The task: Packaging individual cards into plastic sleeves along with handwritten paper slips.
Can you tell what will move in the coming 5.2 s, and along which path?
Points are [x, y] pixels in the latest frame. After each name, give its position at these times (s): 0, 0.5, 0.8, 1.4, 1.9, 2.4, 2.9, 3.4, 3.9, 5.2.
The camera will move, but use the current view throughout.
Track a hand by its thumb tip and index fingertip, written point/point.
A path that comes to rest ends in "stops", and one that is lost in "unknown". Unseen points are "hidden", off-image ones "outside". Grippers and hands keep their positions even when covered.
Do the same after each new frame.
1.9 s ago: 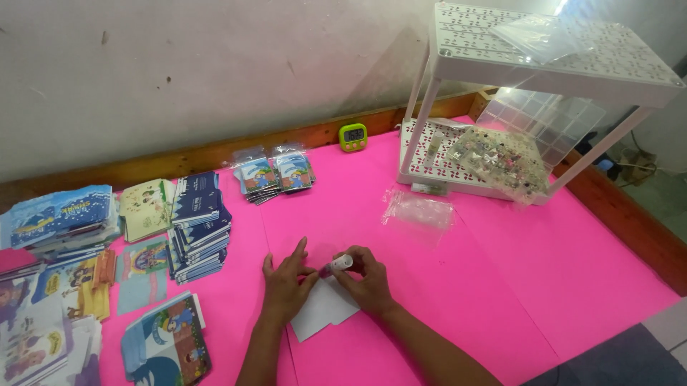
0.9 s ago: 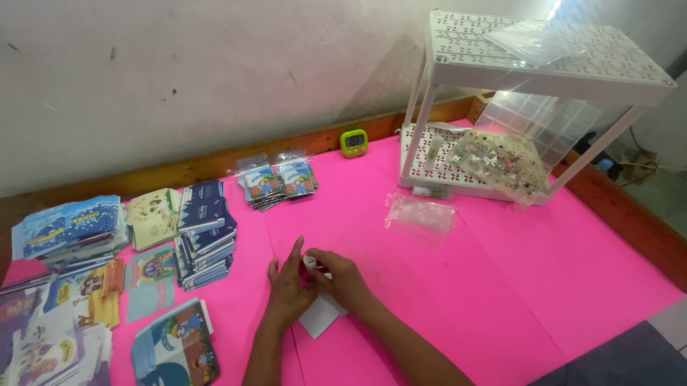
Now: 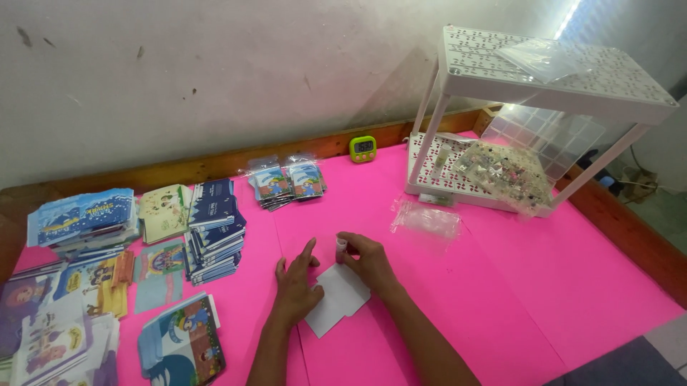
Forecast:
purple and white glue stick: [341, 250] [356, 244] [353, 251] [366, 274] [382, 265] [391, 244] [389, 245] [387, 249] [373, 249] [373, 249]
left hand: [316, 289]/[315, 241] [317, 290]/[315, 243] [317, 290]/[317, 244] [316, 289]/[320, 248] [328, 278]/[320, 259] [331, 282]/[326, 274] [330, 284]/[334, 270] [329, 287]/[339, 268] [333, 286]/[337, 270] [334, 284]/[339, 270]
right hand: [340, 255]/[339, 235] [350, 251]/[354, 228] [348, 259]/[348, 236] [363, 281]/[360, 257] [383, 274]/[389, 262] [383, 253]/[392, 228] [381, 256]/[385, 238] [381, 260]/[390, 248] [372, 283]/[369, 280] [358, 291]/[349, 276]

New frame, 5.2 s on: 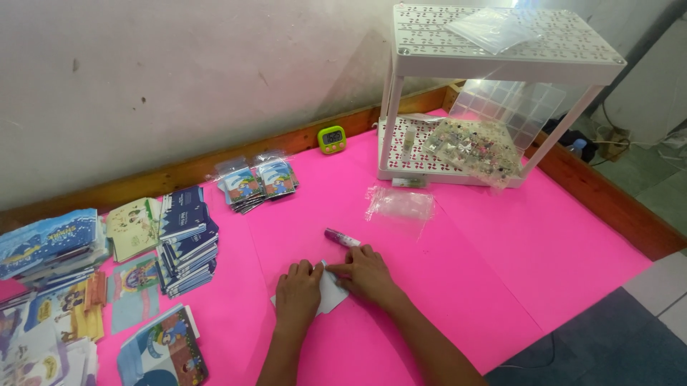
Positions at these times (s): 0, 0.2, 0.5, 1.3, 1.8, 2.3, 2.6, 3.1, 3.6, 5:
left hand: [314, 278]/[318, 263] [306, 279]/[309, 271] [295, 286]/[298, 285] [278, 270]/[283, 256] [312, 288]/[308, 260] [303, 280]/[301, 254] [300, 278]/[297, 253] [311, 288]/[296, 245] [321, 311]/[311, 255] [305, 292]/[296, 249]
right hand: [339, 282]/[329, 267] [339, 280]/[329, 267] [339, 282]/[330, 268] [340, 285]/[329, 267] [345, 281]/[332, 263] [335, 280]/[329, 261] [335, 280]/[330, 265] [334, 279]/[330, 264] [335, 280]/[331, 265] [379, 236]/[381, 235]

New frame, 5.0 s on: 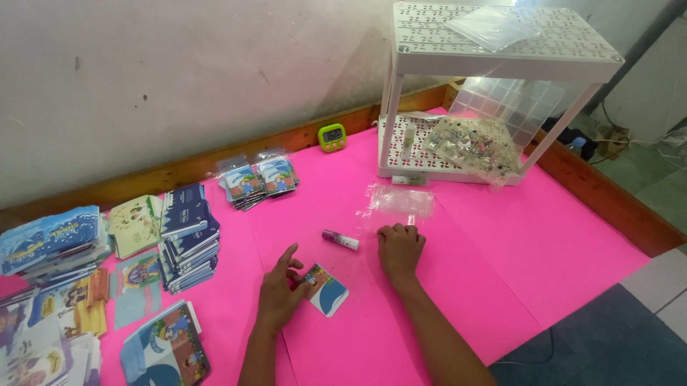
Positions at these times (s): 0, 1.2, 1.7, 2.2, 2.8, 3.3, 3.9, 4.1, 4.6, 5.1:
folding cartoon card with white inside: [324, 289] [298, 269] [307, 272] [302, 285] [271, 267] [295, 275] [301, 283] [304, 286] [309, 289] [294, 256]
clear plastic sleeve: hidden [324, 270] [332, 288] [333, 296] [338, 284] [345, 297] [348, 300] [347, 301] [345, 296] [347, 282]
left hand: [306, 289]/[297, 246] [281, 273]/[260, 246] [283, 268]/[283, 246] [305, 276]/[309, 254] [254, 262]/[259, 256] [287, 265]/[288, 256] [297, 271]/[298, 262] [302, 276]/[301, 266] [308, 287]/[311, 274] [298, 267]/[302, 268]
right hand: [379, 233]/[381, 232] [327, 271]/[329, 271] [330, 272]/[325, 270] [321, 282]/[317, 282] [330, 273]/[328, 269] [333, 281]/[333, 274] [335, 287]/[327, 274] [333, 288]/[327, 276] [334, 280]/[329, 273] [341, 261]/[338, 257]

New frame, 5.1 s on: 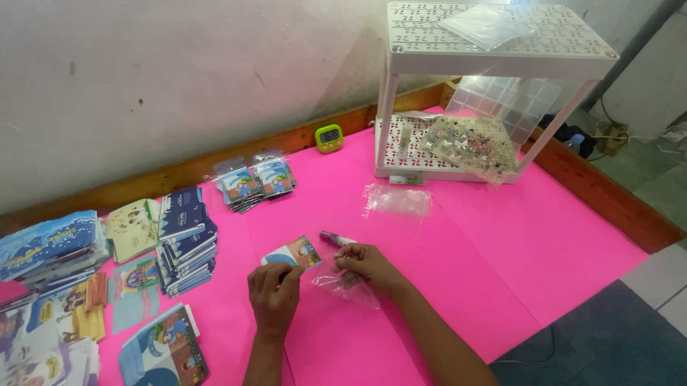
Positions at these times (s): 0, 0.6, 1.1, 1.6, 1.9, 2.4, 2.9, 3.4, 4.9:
folding cartoon card with white inside: [292, 257] [294, 257] [307, 260] [316, 257] [311, 260] [317, 268] [319, 272] [316, 274] [317, 287]
clear plastic sleeve: [346, 283] [344, 286] [346, 295] [353, 288] [352, 292] [354, 294] [355, 295] [337, 302] [320, 293]
left hand: [296, 269]/[300, 270] [298, 270]/[303, 271] [309, 273]/[315, 271] [303, 283]/[311, 262] [294, 270]/[285, 249] [296, 270]/[295, 252] [299, 270]/[300, 252] [297, 269]/[294, 252] [304, 272]/[308, 268]
right hand: [340, 261]/[337, 258] [343, 257]/[335, 239] [339, 266]/[330, 254] [339, 264]/[336, 248] [337, 269]/[334, 249] [339, 266]/[332, 260] [339, 268]/[334, 263] [326, 280]/[319, 274] [321, 277]/[313, 255]

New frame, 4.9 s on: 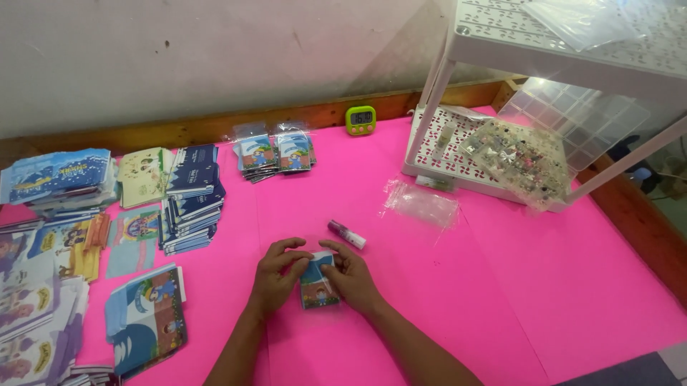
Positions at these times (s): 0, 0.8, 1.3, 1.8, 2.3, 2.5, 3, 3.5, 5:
folding cartoon card with white inside: [318, 280] [312, 269] [308, 261] [311, 256] [310, 255] [312, 256] [318, 274] [319, 275] [302, 270]
clear plastic sleeve: [320, 286] [312, 271] [309, 264] [311, 259] [310, 257] [312, 257] [316, 269] [317, 270] [300, 268]
left hand: [307, 261]/[313, 257] [293, 250]/[295, 240] [283, 245]/[287, 237] [307, 264]/[293, 232] [306, 265]/[295, 234] [308, 264]/[299, 239] [310, 266]/[306, 252] [310, 265]/[308, 254] [282, 252]/[281, 251]
right hand: [323, 270]/[320, 245] [318, 278]/[315, 254] [315, 286]/[315, 250] [315, 281]/[322, 242] [315, 280]/[321, 244] [319, 280]/[320, 247] [321, 281]/[322, 244] [322, 280]/[322, 244] [327, 263]/[318, 247]

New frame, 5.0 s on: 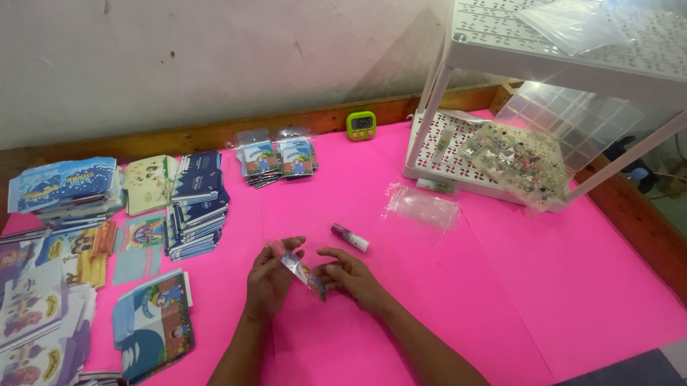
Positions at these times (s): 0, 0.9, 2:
folding cartoon card with white inside: [304, 273] [311, 265] [255, 151]
clear plastic sleeve: [302, 271] [310, 261] [252, 144]
left hand: [284, 256]/[283, 255] [300, 256]/[293, 233] [251, 166]/[213, 148]

